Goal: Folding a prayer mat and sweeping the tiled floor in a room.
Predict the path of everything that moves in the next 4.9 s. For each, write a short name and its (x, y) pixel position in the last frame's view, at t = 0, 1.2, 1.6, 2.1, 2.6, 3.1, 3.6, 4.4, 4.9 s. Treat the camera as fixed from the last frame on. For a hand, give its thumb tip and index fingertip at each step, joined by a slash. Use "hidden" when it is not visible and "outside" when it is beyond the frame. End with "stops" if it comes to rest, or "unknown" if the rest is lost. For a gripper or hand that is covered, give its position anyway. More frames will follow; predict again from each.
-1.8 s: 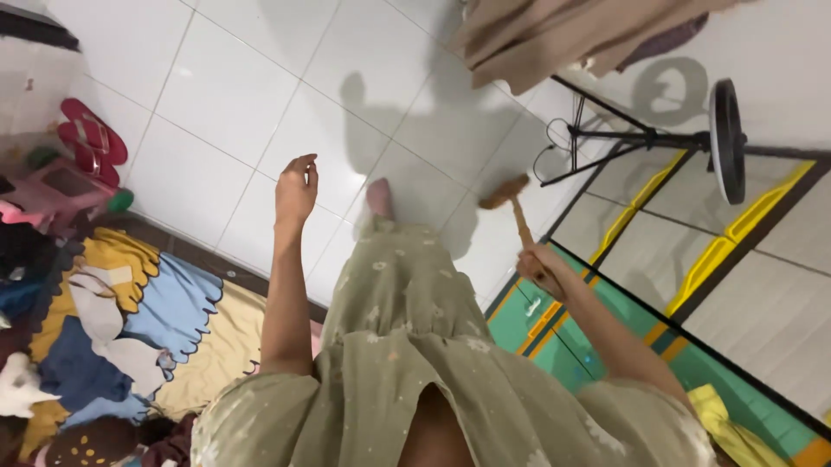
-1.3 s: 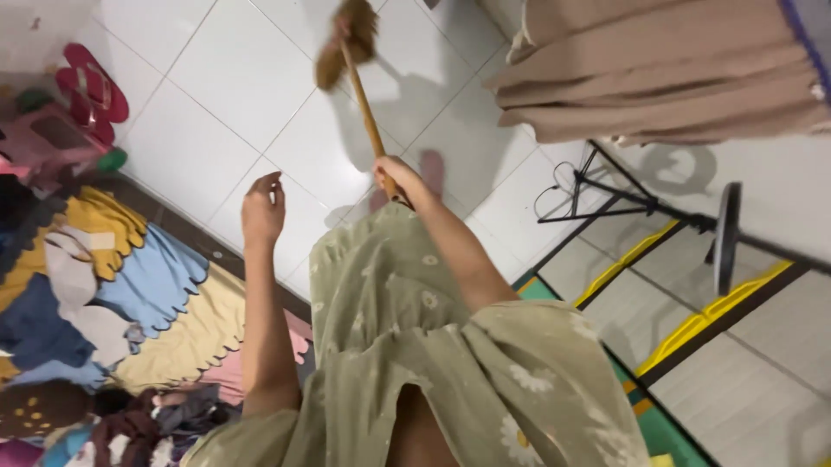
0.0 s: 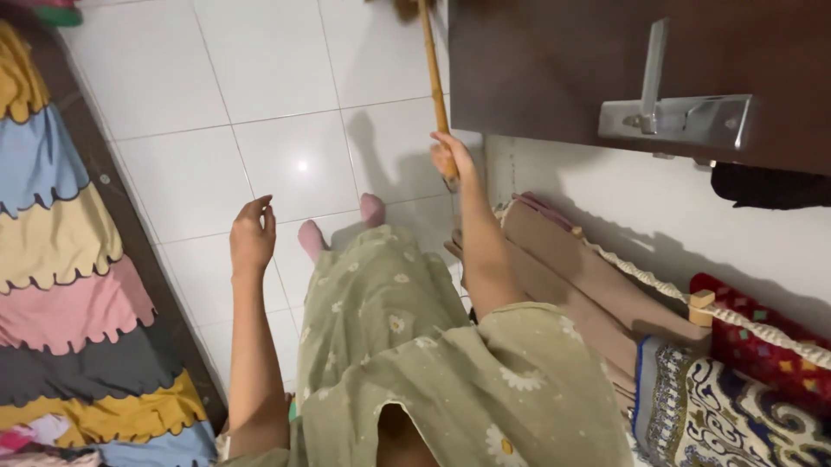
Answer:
straw broom with yellow-brown handle: (434, 75) (292, 258) (296, 177) (255, 412) (192, 250) (179, 186) (153, 288) (117, 133) (18, 49)
left hand: (267, 205)/(268, 195) (203, 395)/(195, 387) (206, 403)/(196, 396) (206, 444)/(198, 438) (184, 433)/(175, 428) (77, 365)/(65, 357) (66, 373)/(51, 367) (5, 302)/outside outside
right hand: (437, 126)/(441, 140) (342, 256)/(335, 254) (344, 208)/(342, 191) (270, 398)/(277, 392) (241, 238)/(247, 239) (218, 173)/(215, 160) (182, 280)/(191, 273) (168, 136)/(172, 126) (77, 79)/(85, 84)

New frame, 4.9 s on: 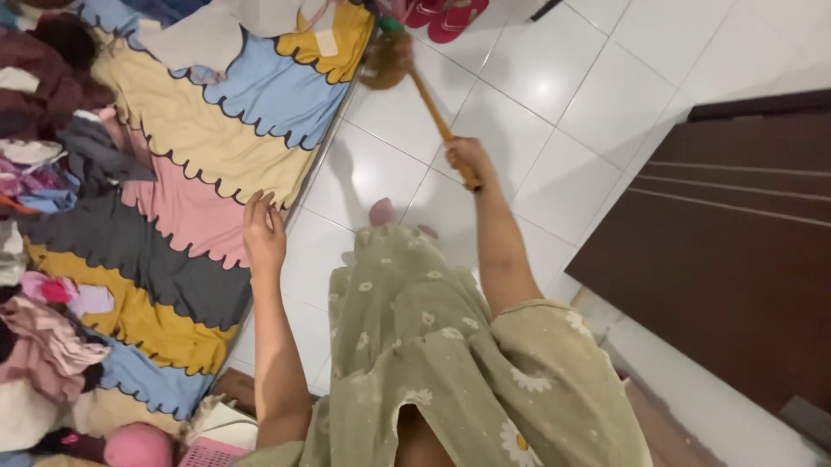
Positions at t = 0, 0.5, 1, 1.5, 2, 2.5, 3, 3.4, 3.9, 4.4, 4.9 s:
straw broom with yellow-brown handle: (428, 104) (542, 137) (522, 81) (564, 57) (538, 72) (526, 130) (530, 127) (570, 117) (561, 34) (549, 3) (638, 67)
pair of red flip-flops: (444, 16) (444, 16) (444, 16) (444, 16) (444, 16) (444, 16) (446, 10) (446, 49) (410, 50) (412, 45) (407, 51)
left hand: (274, 208)/(272, 192) (311, 141)/(313, 127) (390, 33)/(395, 17) outside outside (444, 25)/(443, 24) (447, 20)/(450, 15) (459, 60)/(453, 52) (432, 56)/(419, 48) (431, 56)/(422, 47) (424, 65)/(415, 55)
right hand: (445, 144)/(444, 148) (548, 181)/(550, 174) (541, 122)/(535, 127) (585, 107)/(580, 107) (521, 138)/(527, 131) (551, 180)/(556, 179) (570, 181)/(576, 190) (615, 176)/(627, 171) (571, 46)/(567, 42) (570, 15)/(568, 17) (647, 75)/(647, 78)

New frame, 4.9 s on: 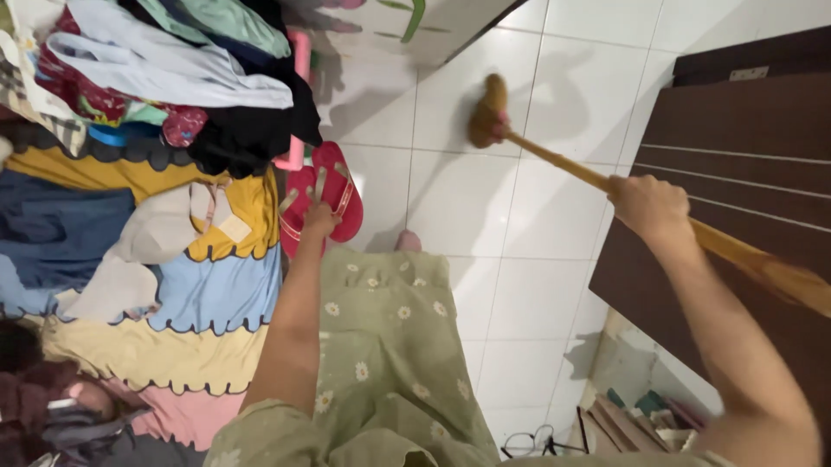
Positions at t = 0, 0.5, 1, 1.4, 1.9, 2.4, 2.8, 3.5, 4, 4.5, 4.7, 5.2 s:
straw broom with yellow-brown handle: (591, 178) (483, 181) (583, 174) (494, 163) (561, 184) (457, 222) (483, 169) (466, 183) (567, 218) (414, 295) (499, 233) (564, 146)
pair of red flip-flops: (322, 198) (320, 205) (352, 151) (344, 122) (343, 112) (353, 115) stops
left hand: (345, 218)/(331, 208) (345, 223)/(330, 213) (369, 171)/(360, 160) (356, 130)/(353, 125) (355, 131)/(353, 119) (355, 176)/(349, 163) (364, 211)/(359, 198) (394, 239)/(389, 226) (368, 273)/(361, 260) (383, 256)/(382, 242) (407, 242)/(408, 227) (483, 186)/(491, 172)
right hand: (606, 193)/(608, 186) (512, 192)/(506, 182) (639, 228)/(646, 205) (534, 192)/(546, 188) (624, 255)/(630, 232) (493, 305)/(489, 290) (499, 214)/(501, 196) (485, 225)/(478, 212) (571, 279)/(575, 247) (455, 327)/(444, 312) (513, 268)/(510, 260) (547, 221)/(557, 201)

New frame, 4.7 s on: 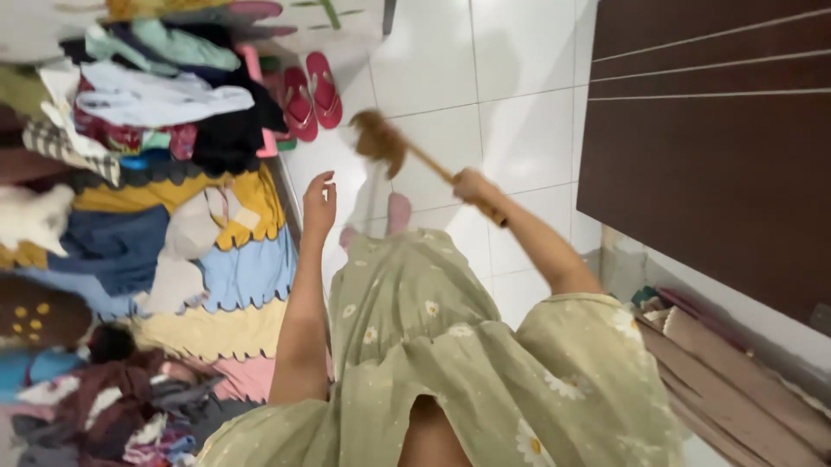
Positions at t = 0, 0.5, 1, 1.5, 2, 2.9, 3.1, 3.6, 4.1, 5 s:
straw broom with yellow-brown handle: (431, 165) (459, 70) (413, 294) (349, 309) (461, 90) (464, 228) (492, 121) (530, 231) (530, 165) (577, 209)
left hand: (333, 183)/(331, 170) (375, 119)/(380, 106) (439, 95)/(449, 93) (423, 112)/(431, 113) (418, 93)/(428, 93) (470, 134)/(478, 130) (464, 118)/(472, 114) (511, 87)/(519, 84) (513, 32)/(519, 30) outside
right hand: (449, 192)/(448, 186) (462, 141)/(469, 122) (363, 367)/(368, 371) (330, 293)/(331, 301) (392, 152)/(393, 164) (422, 228)/(419, 230) (448, 162)/(445, 168) (505, 273)/(507, 280) (489, 161)/(487, 169) (566, 200)/(572, 214)

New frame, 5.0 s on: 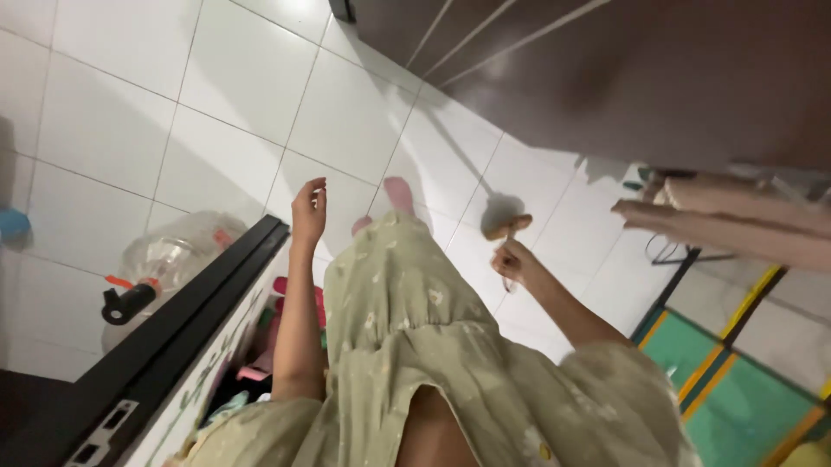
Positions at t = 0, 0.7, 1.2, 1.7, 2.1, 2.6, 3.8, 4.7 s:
straw broom with yellow-brown handle: (508, 243) (365, 96) (471, 180) (299, 58) (357, 129) (234, 41) (263, 160) (170, 137)
left hand: (321, 188)/(322, 177) (305, 171)/(304, 161) (304, 135)/(303, 124) (219, 162)/(219, 150) (209, 161)/(207, 151) (230, 155)/(220, 144) (348, 245)/(335, 247) (141, 298)/(121, 295)
right hand: (493, 245)/(508, 252) (418, 176)/(424, 184) (453, 204)/(465, 209) (337, 138)/(341, 140) (376, 153)/(381, 154) (292, 94)/(295, 106) (298, 132)/(298, 130) (206, 120)/(213, 113)

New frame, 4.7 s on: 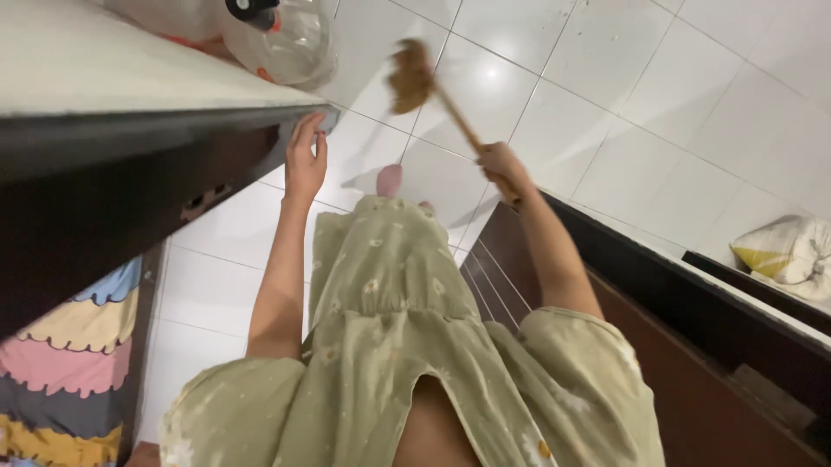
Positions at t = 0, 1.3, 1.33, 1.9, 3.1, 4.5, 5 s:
straw broom with yellow-brown handle: (457, 119) (461, 60) (479, 56) (474, 29) outside outside outside
left hand: (323, 135)/(325, 115) (311, 96)/(304, 71) (314, 95)/(308, 71) (349, 43)/(346, 20) outside outside outside
right hand: (475, 162)/(479, 163) (494, 110)/(496, 106) (508, 106)/(512, 105) (518, 68)/(511, 60) outside outside outside

